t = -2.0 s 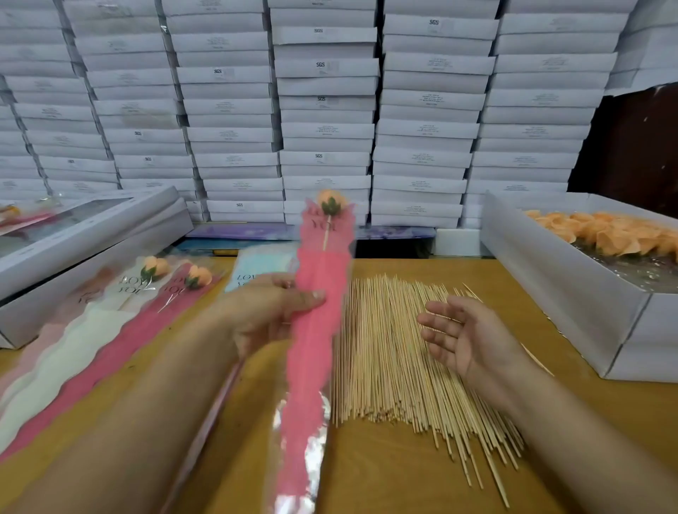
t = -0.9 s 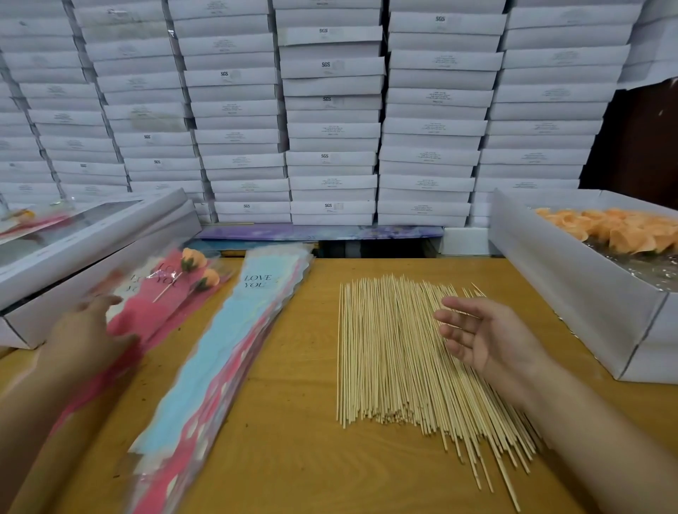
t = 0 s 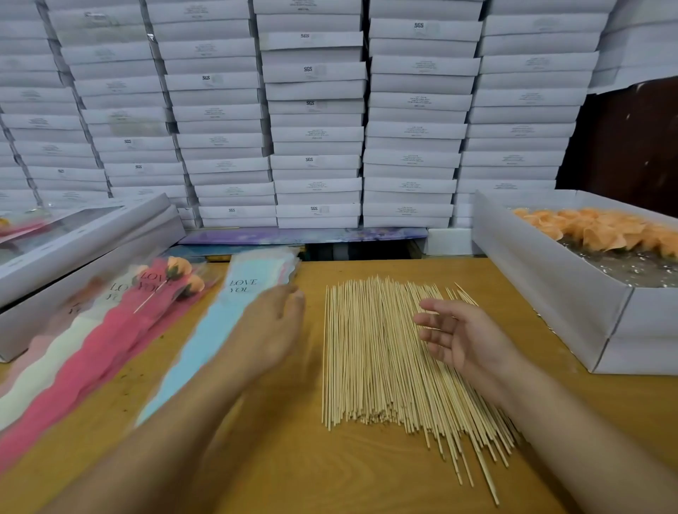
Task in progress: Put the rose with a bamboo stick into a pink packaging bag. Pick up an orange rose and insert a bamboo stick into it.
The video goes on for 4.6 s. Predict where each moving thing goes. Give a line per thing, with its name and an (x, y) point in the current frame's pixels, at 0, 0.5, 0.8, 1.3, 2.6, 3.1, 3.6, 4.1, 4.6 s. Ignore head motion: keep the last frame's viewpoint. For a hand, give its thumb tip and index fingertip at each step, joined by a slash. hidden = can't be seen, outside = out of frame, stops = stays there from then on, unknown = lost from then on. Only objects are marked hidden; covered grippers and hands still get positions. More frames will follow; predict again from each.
orange rose head: hidden hidden hidden hidden hidden (602, 215) (398, 268) (370, 332) (365, 331)
left hand: (300, 287)/(303, 286) (326, 318)/(327, 309) (327, 318)/(340, 331) (329, 318)/(343, 328) (328, 323)/(329, 312) (328, 324)/(327, 311) (359, 331)/(339, 300) (380, 349)/(375, 320) (374, 339)/(374, 334)
right hand: (427, 304)/(414, 302) (427, 308)/(413, 305) (430, 309)/(419, 302) (603, 238)/(601, 209) (589, 247)/(601, 253) (603, 220)/(617, 231) (413, 283)/(394, 261) (376, 355)/(360, 322) (388, 347)/(370, 325)

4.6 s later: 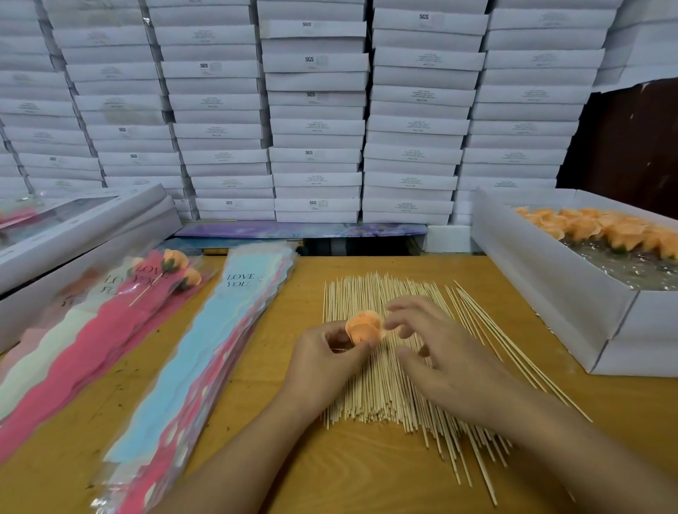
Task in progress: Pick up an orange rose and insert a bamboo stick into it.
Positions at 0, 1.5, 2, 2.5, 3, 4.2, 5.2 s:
orange rose head: (364, 329) (340, 306) (315, 297) (304, 296) stops
bamboo stick: hidden (458, 364) (460, 336) (448, 352) (450, 350) (445, 348) (444, 344)
left hand: (374, 338)/(374, 332) (348, 313)/(342, 313) (325, 302)/(332, 304) (314, 300)/(321, 302) stops
right hand: (388, 347)/(371, 324) (447, 351)/(451, 372) (464, 343)/(456, 343) (471, 361)/(465, 368) (476, 359)/(469, 366) (446, 352)/(451, 358) (442, 349)/(447, 350)

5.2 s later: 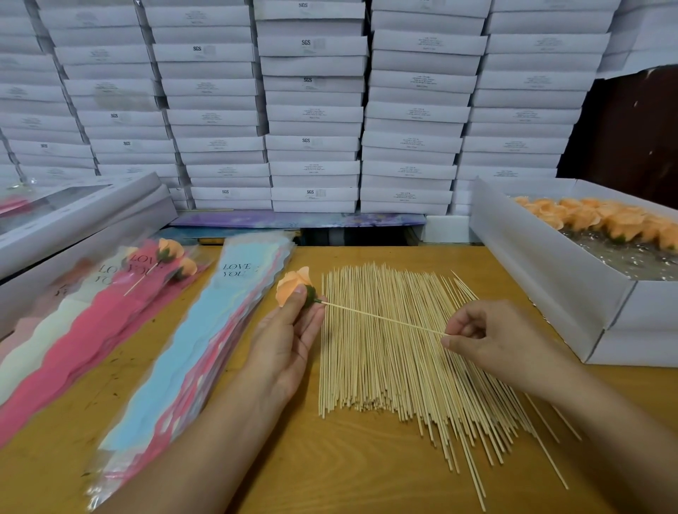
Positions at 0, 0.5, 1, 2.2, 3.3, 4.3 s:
orange rose head: (296, 287) (298, 289) (297, 287) (292, 284) (401, 194) (460, 201)
bamboo stick: (440, 334) (441, 335) (439, 330) (428, 345) (406, 355) (433, 345)
left hand: (306, 293)/(314, 292) (309, 295)/(316, 293) (307, 292)/(316, 292) (303, 287)/(311, 288) (377, 326)/(379, 324) (429, 424)/(424, 409)
right hand: (438, 338)/(443, 339) (440, 335)/(442, 351) (437, 333)/(445, 335) (424, 348)/(432, 359) (397, 374)/(384, 357) (426, 319)/(416, 310)

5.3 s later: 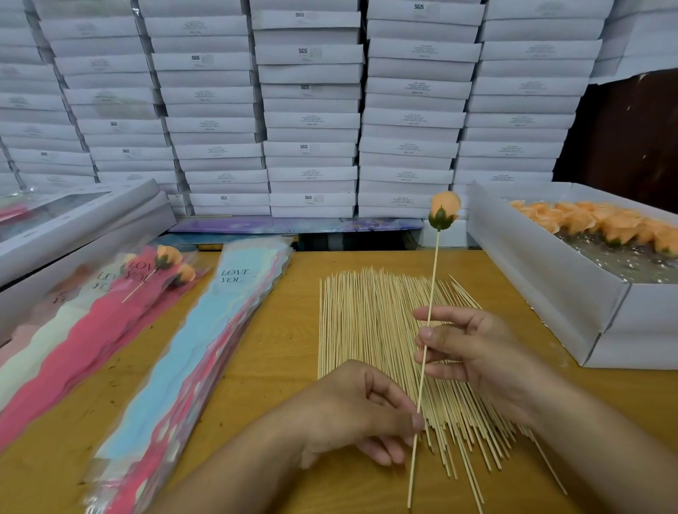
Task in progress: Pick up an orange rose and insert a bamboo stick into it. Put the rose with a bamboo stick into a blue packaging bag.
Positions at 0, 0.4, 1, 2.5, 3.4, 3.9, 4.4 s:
orange rose head: (444, 210) (449, 202) (443, 208) (429, 222) (466, 204) (457, 200) (376, 234)
bamboo stick: (425, 355) (428, 354) (427, 354) (426, 366) (451, 349) (452, 354) (408, 375)
blue LOVE YOU packaging bag: (182, 349) (182, 349) (186, 346) (379, 399) (426, 416) (425, 419) (378, 465)
left hand: (422, 425)/(426, 428) (268, 276)/(268, 281) (219, 309)/(187, 307) (375, 346)/(364, 292) (418, 496)/(411, 484) (393, 413)/(375, 421) (343, 318)/(351, 313)
right hand: (420, 335)/(408, 314) (421, 343)/(410, 319) (421, 345)/(407, 322) (418, 346)/(400, 326) (447, 315)/(430, 295) (444, 315)/(430, 298) (402, 381)/(379, 356)

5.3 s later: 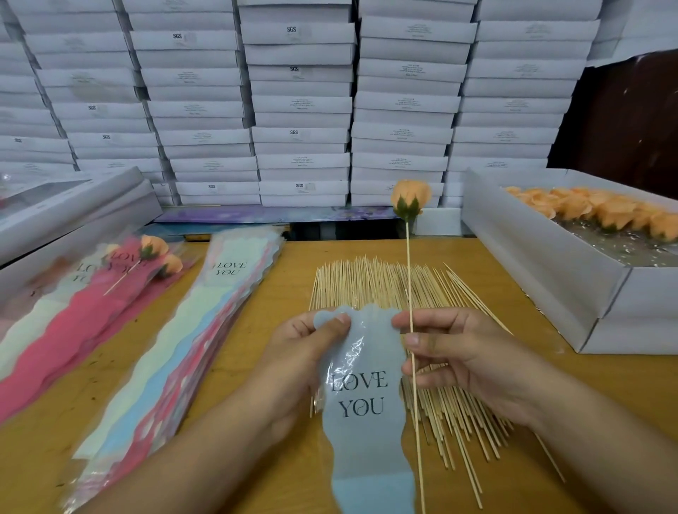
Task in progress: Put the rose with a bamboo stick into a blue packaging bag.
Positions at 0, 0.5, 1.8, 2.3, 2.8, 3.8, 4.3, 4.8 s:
orange rose head: (410, 199) (442, 189) (471, 147) (454, 122) (482, 120) (533, 85) (490, 112) (542, 97)
bamboo stick: (413, 358) (416, 346) (429, 293) (422, 273) (441, 265) (458, 239) (437, 255) (468, 245)
blue LOVE YOU packaging bag: (371, 482) (364, 496) (378, 501) (383, 495) (372, 495) (369, 497) (380, 503) (372, 507)
left hand: (349, 318)/(361, 332) (372, 338)/(381, 350) (411, 403)/(401, 356) (399, 370)/(398, 365) (389, 363)/(392, 361) (395, 380)/(385, 363) (405, 382)/(400, 369) (399, 384)/(389, 373)
right hand: (403, 346)/(388, 324) (411, 333)/(398, 311) (421, 314)/(410, 299) (400, 329)/(398, 313) (419, 308)/(417, 291) (428, 306)/(419, 290) (406, 315)/(404, 302) (445, 288)/(436, 271)

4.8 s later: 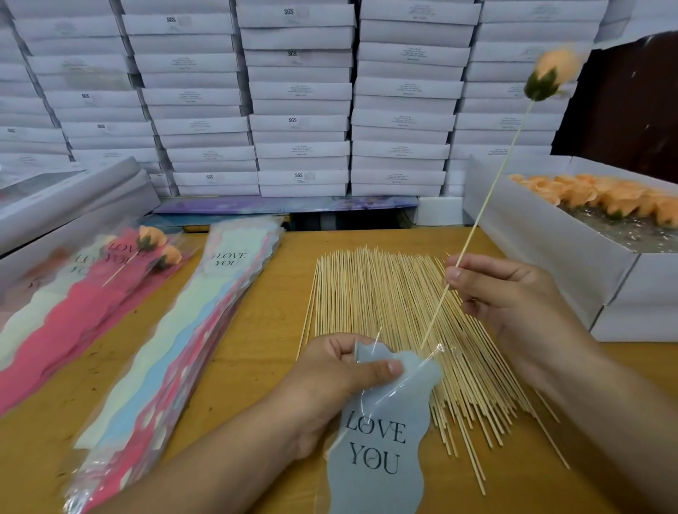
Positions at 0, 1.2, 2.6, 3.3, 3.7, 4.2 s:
orange rose head: (553, 73) (602, 62) (499, 102) (569, 70) (536, 83) (591, 76)
bamboo stick: (472, 231) (480, 223) (439, 249) (474, 227) (459, 237) (477, 228)
blue LOVE YOU packaging bag: (375, 495) (380, 503) (387, 503) (378, 505) (381, 499) (377, 509)
left hand: (402, 373)/(391, 362) (416, 399)/(400, 366) (410, 373)/(407, 374) (411, 388)/(397, 372) (409, 385)/(397, 371) (421, 402)/(405, 386)
right hand: (448, 275)/(439, 259) (440, 271)/(437, 260) (406, 307)/(405, 295) (436, 278)/(432, 266) (426, 289)/(421, 276) (435, 277)/(433, 264)

